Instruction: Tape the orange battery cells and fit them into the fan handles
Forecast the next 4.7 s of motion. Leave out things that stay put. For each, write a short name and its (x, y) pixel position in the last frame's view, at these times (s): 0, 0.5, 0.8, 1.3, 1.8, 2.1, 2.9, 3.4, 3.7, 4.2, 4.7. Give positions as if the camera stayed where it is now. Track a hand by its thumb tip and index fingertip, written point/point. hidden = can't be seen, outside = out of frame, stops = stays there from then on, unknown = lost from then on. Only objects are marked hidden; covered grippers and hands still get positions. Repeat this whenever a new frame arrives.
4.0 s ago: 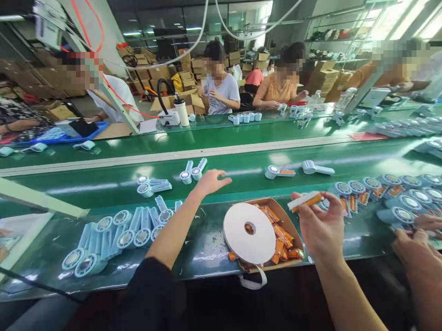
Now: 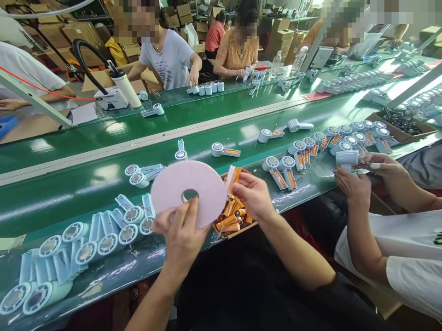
white tape roll: (189, 194) (224, 191) (224, 191) (224, 191) (224, 191) (226, 192) (177, 179) (195, 186) (199, 186) (203, 186) (200, 181)
orange battery cell: (235, 179) (287, 159) (280, 141) (203, 148) (218, 144) (234, 141) stops
orange battery cell: hidden hidden hidden hidden hidden hidden hidden (245, 184) (243, 184) (253, 175) (240, 182)
light blue handheld fan: (181, 152) (183, 146) (196, 157) (198, 157) (199, 155) (225, 141) stops
light blue handheld fan: (145, 178) (145, 178) (145, 178) (145, 178) (145, 178) (145, 178) (145, 178) (145, 178) (145, 178) (145, 178) (174, 167)
left hand: (207, 213)/(198, 198) (197, 149)/(186, 147) (199, 161)/(196, 157) (198, 158)/(198, 160) (204, 155)/(202, 154) (223, 212)/(228, 186) (187, 206)/(177, 185) (197, 207)/(200, 190) (195, 209)/(204, 191) (199, 209)/(207, 192) (195, 202)/(208, 186)
right hand: (235, 179)/(231, 170) (287, 167)/(292, 156) (276, 157)/(280, 143) (208, 156)/(203, 152) (201, 163)/(204, 159) (244, 176)/(246, 186) (239, 194)/(238, 186) (248, 183)/(241, 171) (246, 185)/(242, 165) (255, 179)/(268, 185) (234, 191)/(233, 179)

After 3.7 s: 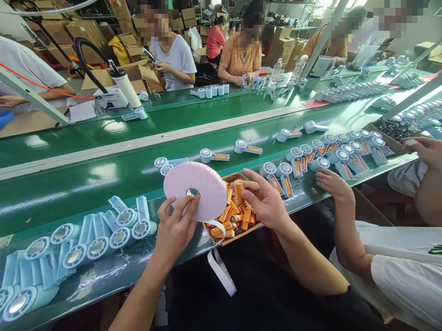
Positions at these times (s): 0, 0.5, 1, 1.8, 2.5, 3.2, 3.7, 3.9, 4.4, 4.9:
white tape roll: (195, 191) (199, 191) (196, 186) (225, 209) stops
orange battery cell: (239, 191) (250, 184) (237, 190) (264, 165) (205, 161) (205, 166) hidden hidden hidden (222, 162)
light blue handheld fan: (168, 169) (168, 169) (182, 165) (192, 163) (198, 168) (201, 168) (205, 165) (204, 164) (210, 164) (216, 162)
left hand: (190, 214)/(199, 196) (194, 214)/(203, 197) (191, 208)/(204, 192) (193, 169)/(194, 167) (200, 172)/(201, 174) (203, 162)/(205, 162) (206, 159)/(208, 160) (206, 158)/(209, 158) (215, 157)/(213, 157) (216, 157)/(217, 157)
right hand: (242, 193)/(239, 173) (251, 187)/(264, 194) (230, 198)/(229, 186) (265, 170)/(273, 160) (208, 165)/(203, 159) (211, 171)/(206, 167) (208, 169)/(209, 169) (210, 169)/(212, 169) (214, 162)/(213, 161) (223, 166)/(227, 166)

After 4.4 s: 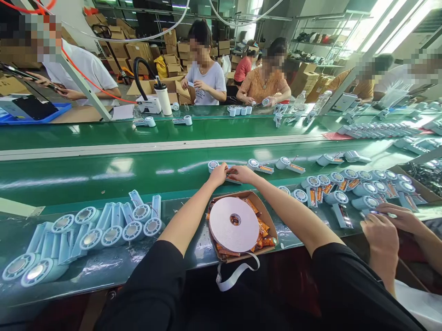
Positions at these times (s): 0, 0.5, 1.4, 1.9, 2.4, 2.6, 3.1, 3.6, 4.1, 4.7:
white tape roll: (234, 223) (234, 223) (228, 219) (190, 189) (196, 197) (197, 200) (205, 202) (206, 202) (232, 219) (232, 219)
orange battery cell: hidden (238, 176) (259, 177) stops
orange battery cell: hidden hidden hidden hidden (229, 204) (250, 206) (246, 209) (257, 206) (311, 220) (312, 212)
light blue handheld fan: (225, 177) (231, 175) (252, 177) stops
light blue handheld fan: (218, 166) (218, 166) (218, 166) (218, 166) (218, 166) (218, 166) (218, 166) (218, 166) (218, 166) (228, 167)
left hand: (230, 170)/(227, 170) (231, 170)/(231, 171) (226, 247)/(234, 219) (190, 217)/(189, 189) (192, 222)/(196, 199) (191, 225)/(197, 203) (199, 226)/(210, 207) (218, 226)/(214, 204) (246, 183)/(246, 182) (217, 174)/(223, 172)
right hand: (229, 175)/(227, 174) (236, 180)/(240, 181) (252, 244)/(252, 243) (230, 299)/(237, 299) (223, 210)/(223, 196) (246, 211)/(244, 196) (240, 210)/(245, 209) (248, 205)/(246, 198) (308, 222)/(313, 212) (309, 214)/(311, 204)

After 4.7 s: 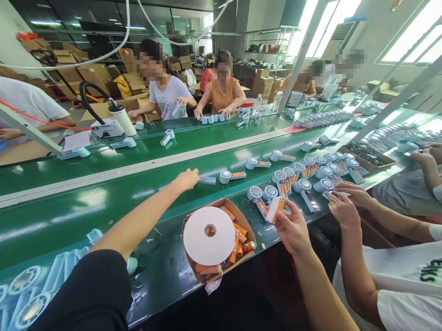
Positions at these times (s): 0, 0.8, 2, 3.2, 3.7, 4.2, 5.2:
white tape roll: (209, 235) (209, 235) (209, 235) (209, 235) (198, 230) (123, 223) (183, 237)
orange battery cell: (277, 210) (214, 178) hidden (217, 170) hidden hidden hidden
light blue handheld fan: (201, 179) (202, 187) (208, 182) (217, 179) stops
left hand: (193, 188)/(199, 184) (207, 188)/(206, 183) (212, 179)/(209, 176) (210, 203)/(210, 189) (196, 261)/(202, 232) (161, 240)/(134, 226) (174, 261)/(188, 241)
right hand: (277, 212)/(279, 200) (210, 181)/(210, 176) (210, 169)/(211, 170) (239, 209)/(243, 215) (239, 222)/(236, 218) (218, 241)/(208, 238) (204, 247)/(217, 233)

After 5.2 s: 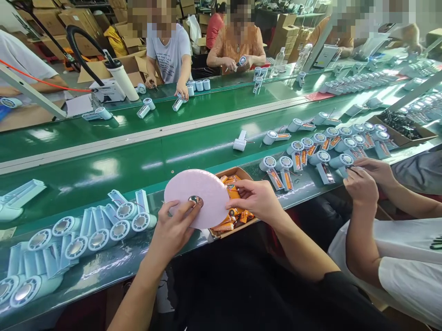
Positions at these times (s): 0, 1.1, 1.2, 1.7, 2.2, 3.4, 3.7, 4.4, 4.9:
white tape roll: (197, 199) (216, 204) (216, 204) (216, 204) (216, 204) (216, 204) (215, 202) (173, 204) (187, 207)
orange battery cell: (233, 192) (259, 146) (241, 160) (241, 162) (206, 133) (233, 162) stops
light blue handheld fan: (142, 214) (142, 214) (135, 214) (152, 204) hidden (202, 161) (228, 154) stops
left hand: (189, 219)/(202, 202) (203, 215)/(193, 192) (169, 211)/(158, 205) (162, 217)/(159, 211) unknown
right hand: (220, 206)/(231, 196) (268, 141)/(269, 139) (247, 159)/(252, 151) (247, 168)/(252, 156) (202, 150)/(198, 141) (214, 162)/(214, 164) (258, 208)/(266, 222) (230, 204)/(230, 202) (235, 197)/(238, 195)

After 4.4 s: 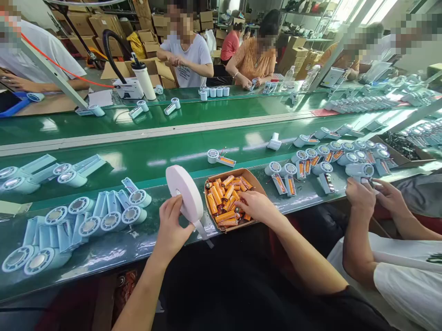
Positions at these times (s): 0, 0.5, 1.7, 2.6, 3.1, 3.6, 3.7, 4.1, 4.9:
white tape roll: (184, 193) (197, 197) (203, 203) (201, 192) (215, 225) (178, 221) stops
orange battery cell: hidden (241, 194) (236, 193) (235, 190) (254, 174) (246, 195) (252, 192) (239, 151) (215, 148)
light blue handheld fan: (137, 193) (137, 193) (137, 193) (137, 193) (137, 193) (138, 193) (136, 190) (197, 160) (204, 157)
left hand: (191, 217)/(186, 197) (192, 223)/(197, 202) (196, 224)/(207, 207) (190, 211)/(209, 200) (206, 242)/(213, 221) (152, 198)/(139, 197) (152, 197)/(139, 198) (184, 168)/(195, 164) (202, 156)/(203, 158)
right hand: (235, 201)/(235, 200) (243, 193)/(245, 192) (236, 202)/(241, 194) (232, 201)/(230, 194) (260, 173)/(259, 168) (245, 200)/(249, 184) (253, 198)/(257, 184) (240, 155)/(245, 148) (212, 154)/(208, 151)

